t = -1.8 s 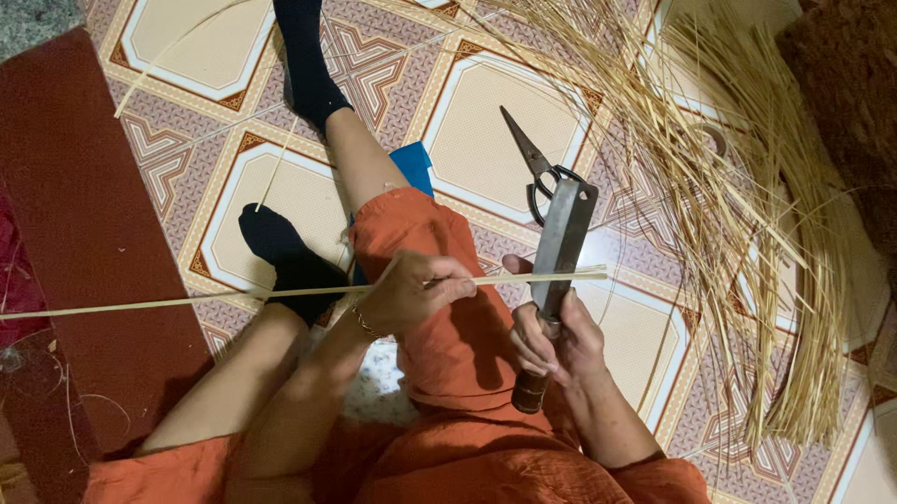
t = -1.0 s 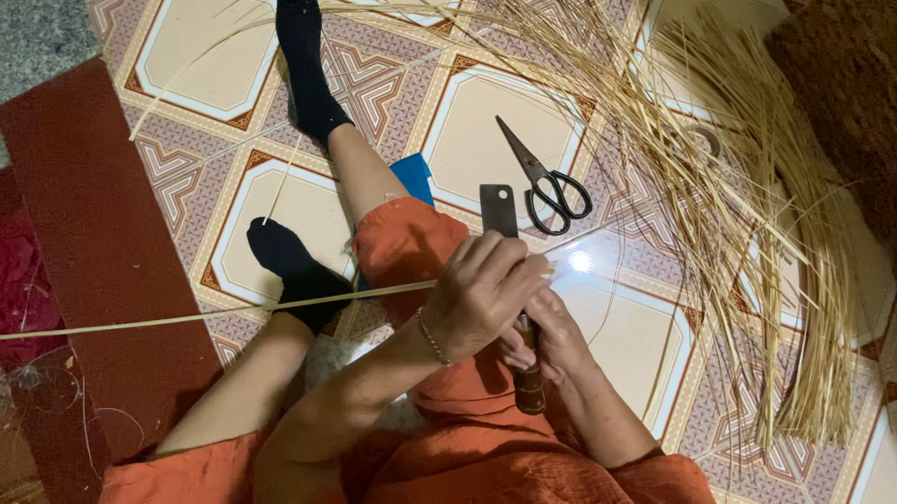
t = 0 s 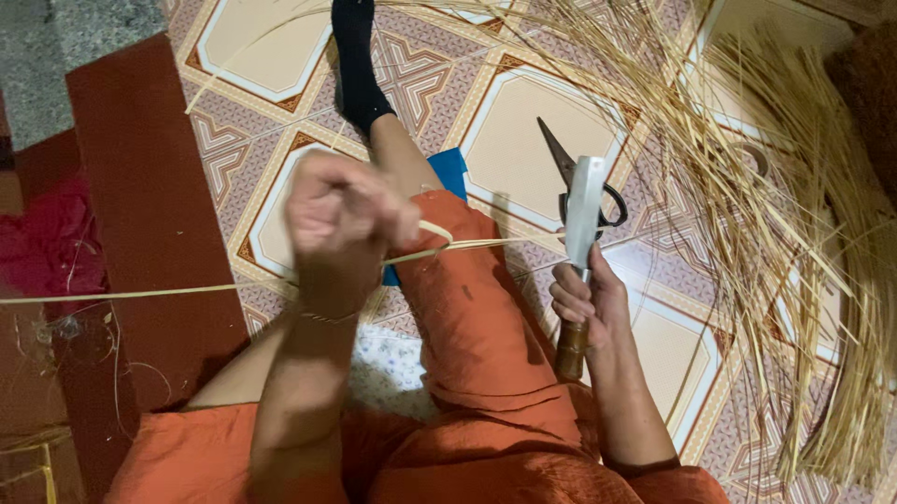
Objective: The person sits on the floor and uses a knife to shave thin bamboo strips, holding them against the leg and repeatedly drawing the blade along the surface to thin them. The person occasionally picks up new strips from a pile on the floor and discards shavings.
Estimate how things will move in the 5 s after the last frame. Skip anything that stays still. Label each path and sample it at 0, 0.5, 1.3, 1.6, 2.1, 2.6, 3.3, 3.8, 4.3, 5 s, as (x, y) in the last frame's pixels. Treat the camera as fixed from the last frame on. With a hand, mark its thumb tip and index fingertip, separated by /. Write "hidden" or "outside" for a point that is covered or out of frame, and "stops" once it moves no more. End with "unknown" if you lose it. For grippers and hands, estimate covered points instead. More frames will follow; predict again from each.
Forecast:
cleaver knife with wooden handle: (579, 252) (603, 269) (598, 244) (681, 264) (524, 254) (576, 247) (560, 264) (532, 273) (549, 256) (560, 238)
long thin bamboo strip: (259, 286) (291, 293) (299, 290) (305, 293) (338, 286) (414, 265) (488, 258) (505, 259) (498, 251) (503, 236)
left hand: (353, 201)/(371, 195) (476, 142)/(477, 145) (500, 246)/(496, 243) (491, 214)/(485, 219) (516, 243)/(508, 225) (471, 248)/(473, 252) (485, 261)/(482, 268) (505, 258)/(497, 264) (471, 257)/(469, 264) (455, 249)/(446, 261)
right hand: (599, 244)/(567, 239) (619, 266)/(570, 253) (628, 245)/(579, 221) (706, 272)/(656, 222) (542, 250)/(511, 249) (600, 242)/(548, 228) (578, 257)/(526, 247) (547, 267)/(508, 256) (565, 243)/(514, 237) (581, 229)/(530, 221)

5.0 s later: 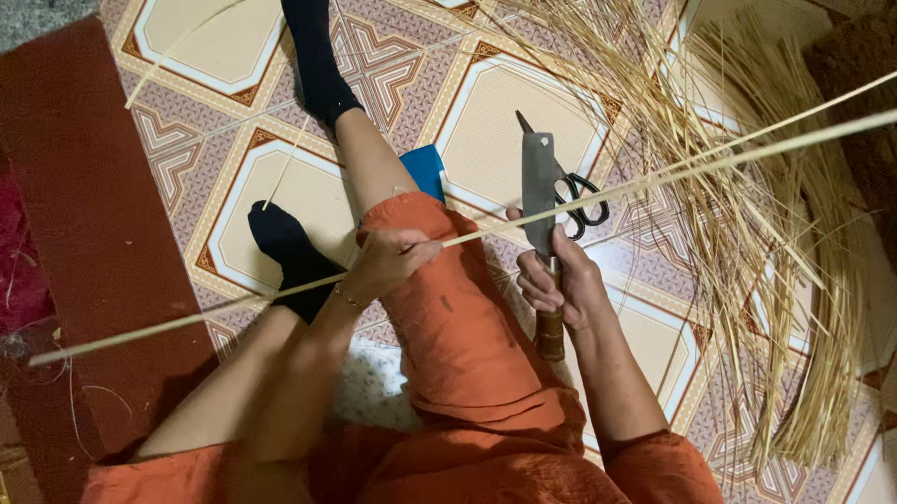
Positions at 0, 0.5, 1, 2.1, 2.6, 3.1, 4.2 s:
cleaver knife with wooden handle: (542, 235) (489, 249) (471, 243) (463, 233) (487, 217) (498, 209) (474, 226)
long thin bamboo strip: (484, 232) (501, 228) (519, 202) (530, 167) (541, 149) (558, 145) (573, 122)
left hand: (435, 245)/(425, 258) (456, 244)/(448, 253) (437, 243)/(433, 252) (432, 227)/(431, 240) (413, 236)/(411, 250) (400, 239)/(387, 263) (408, 240)/(402, 257)
right hand: (563, 226)/(512, 217) (504, 238)/(471, 239) (483, 227)/(444, 231) (478, 220)/(445, 224) (489, 198)/(462, 212) (500, 193)/(467, 200) (485, 212)/(451, 219)

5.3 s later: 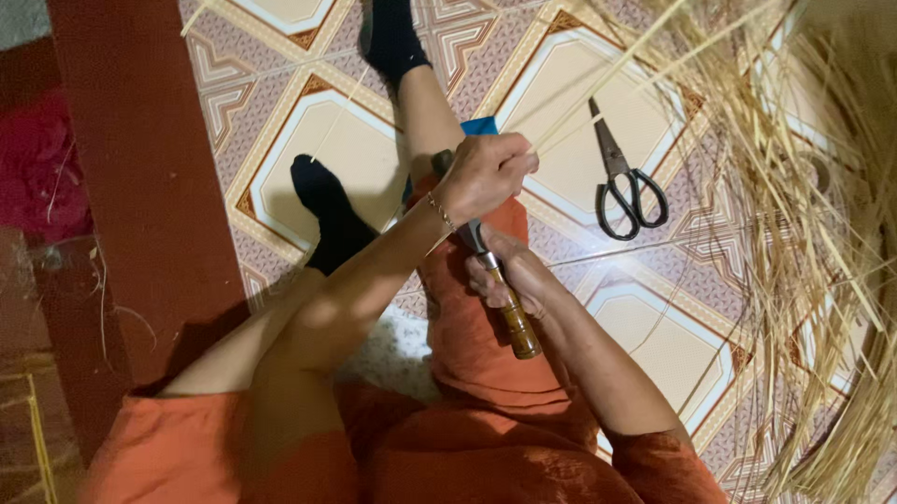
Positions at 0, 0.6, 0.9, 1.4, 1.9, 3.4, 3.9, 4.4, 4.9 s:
cleaver knife with wooden handle: (478, 244) (431, 306) (399, 343) (458, 298) (510, 284) (686, 280) (691, 295) (637, 284) (633, 306)
long thin bamboo strip: (645, 84) (596, 43) (585, 7) outside (602, 14) (332, 179) (331, 180) (316, 197) (311, 217)
long thin bamboo strip: (617, 64) (563, 41) (571, 25) (581, 2) outside (567, 42) (555, 48) (558, 68) (558, 68)
left hand: (534, 157)/(518, 172) (528, 112)/(529, 128) outside (444, 90)/(443, 98) (463, 102)/(467, 89) (345, 166)/(356, 172) (349, 171)/(361, 179) (487, 223)/(482, 220) (599, 265)/(593, 262)
right hand: (484, 226)/(469, 245) (428, 281)/(422, 300) (401, 322)/(396, 322) (461, 278)/(452, 308) (524, 278)/(484, 253) (717, 290)/(683, 225) (726, 302)/(675, 236) (673, 285)/(613, 237) (668, 308)/(610, 264)

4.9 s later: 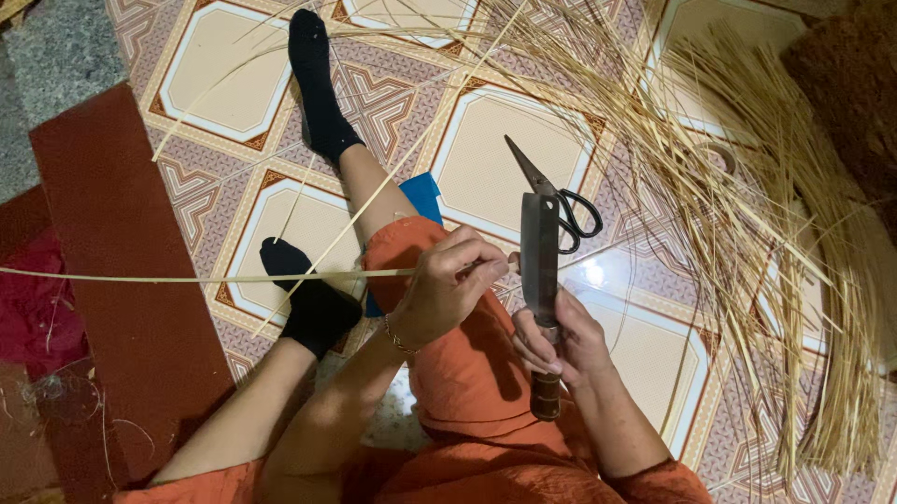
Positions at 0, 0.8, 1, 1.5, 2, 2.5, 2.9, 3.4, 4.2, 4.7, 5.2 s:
cleaver knife with wooden handle: (541, 295) (545, 304) (546, 305) (546, 303) (540, 306) (533, 306) (527, 298) (525, 303) (531, 291) (522, 295) (519, 290)
long thin bamboo strip: (252, 279) (264, 278) (265, 279) (265, 278) (264, 280) (265, 280) (255, 278) (256, 282) (269, 305) (280, 319) (284, 322)
left hand: (503, 267)/(499, 266) (510, 276)/(506, 277) (511, 276)/(504, 278) (512, 277)/(506, 277) (510, 280)/(502, 283) (505, 281)/(496, 285) (500, 275)/(492, 276) (495, 282)/(483, 284) (478, 280)/(466, 291) (489, 283)/(475, 294) (498, 281)/(485, 269)
right hand: (567, 288)/(515, 266) (573, 304)/(527, 279) (571, 305)/(526, 282) (572, 304)/(521, 275) (567, 306)/(519, 277) (557, 311)/(517, 273) (552, 289)/(510, 268) (546, 294)/(497, 275) (552, 285)/(482, 277) (547, 288)/(492, 286) (540, 281)/(500, 279)

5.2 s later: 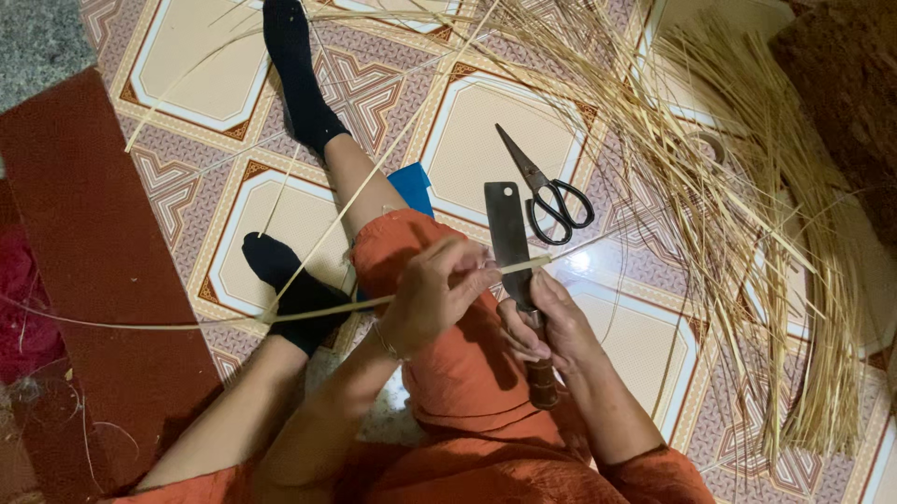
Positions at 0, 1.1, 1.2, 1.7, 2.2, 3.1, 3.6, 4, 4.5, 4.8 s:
cleaver knife with wooden handle: (517, 283) (540, 244) (545, 241) (509, 264) (520, 283) (503, 289) (505, 277) (483, 225) (511, 251) (542, 239)
long thin bamboo strip: (273, 319) (265, 307) (264, 304) (286, 297) (312, 294) (313, 307) (318, 307) (316, 308) (308, 303) (366, 272)
left hand: (496, 274)/(483, 260) (422, 211)/(436, 216) (415, 210)/(433, 215) (502, 232)/(498, 190) (477, 265)/(470, 265) (479, 277)/(466, 284) (487, 266)/(467, 249) (534, 253)/(528, 248) (462, 225)/(466, 227) (355, 211)/(371, 215)
right hand: (540, 274)/(498, 271) (557, 224)/(514, 223) (564, 222)/(520, 220) (522, 247)/(489, 242) (542, 266)/(494, 269) (526, 278)/(485, 273) (522, 267)/(495, 263) (507, 270)/(495, 293) (522, 237)/(499, 242) (556, 224)/(523, 215)

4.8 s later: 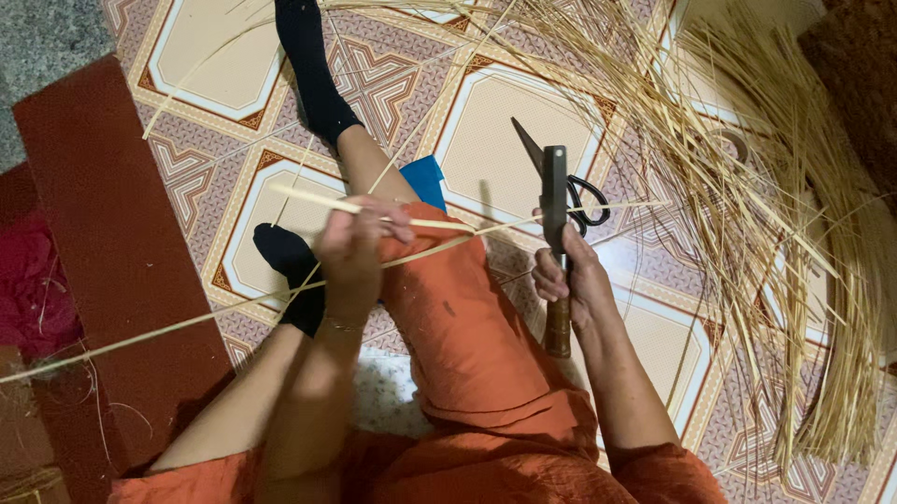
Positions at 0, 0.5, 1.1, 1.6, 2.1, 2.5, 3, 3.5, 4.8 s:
cleaver knife with wooden handle: (555, 239) (613, 235) (622, 230) (580, 243) (471, 222) (504, 227) (521, 246) (513, 239) (570, 221)
long thin bamboo strip: (378, 267) (421, 235) (446, 210) (445, 207) (441, 209) (472, 214) (499, 230) (500, 222) (438, 218)
left hand: (370, 206)/(385, 211) (220, 210)/(253, 219) (204, 173)/(240, 169) (194, 175)/(235, 168) (279, 158)/(264, 111) (460, 213)/(459, 215) (490, 228)/(481, 234) (491, 224)/(482, 218) (250, 224)/(285, 220)
right hand: (570, 225)/(537, 215) (629, 219)/(600, 220) (647, 220)/(596, 209) (598, 245)/(553, 212) (481, 203)/(454, 219) (522, 208)/(474, 210) (544, 229)/(498, 238) (525, 224)/(497, 232) (587, 202)/(565, 211)

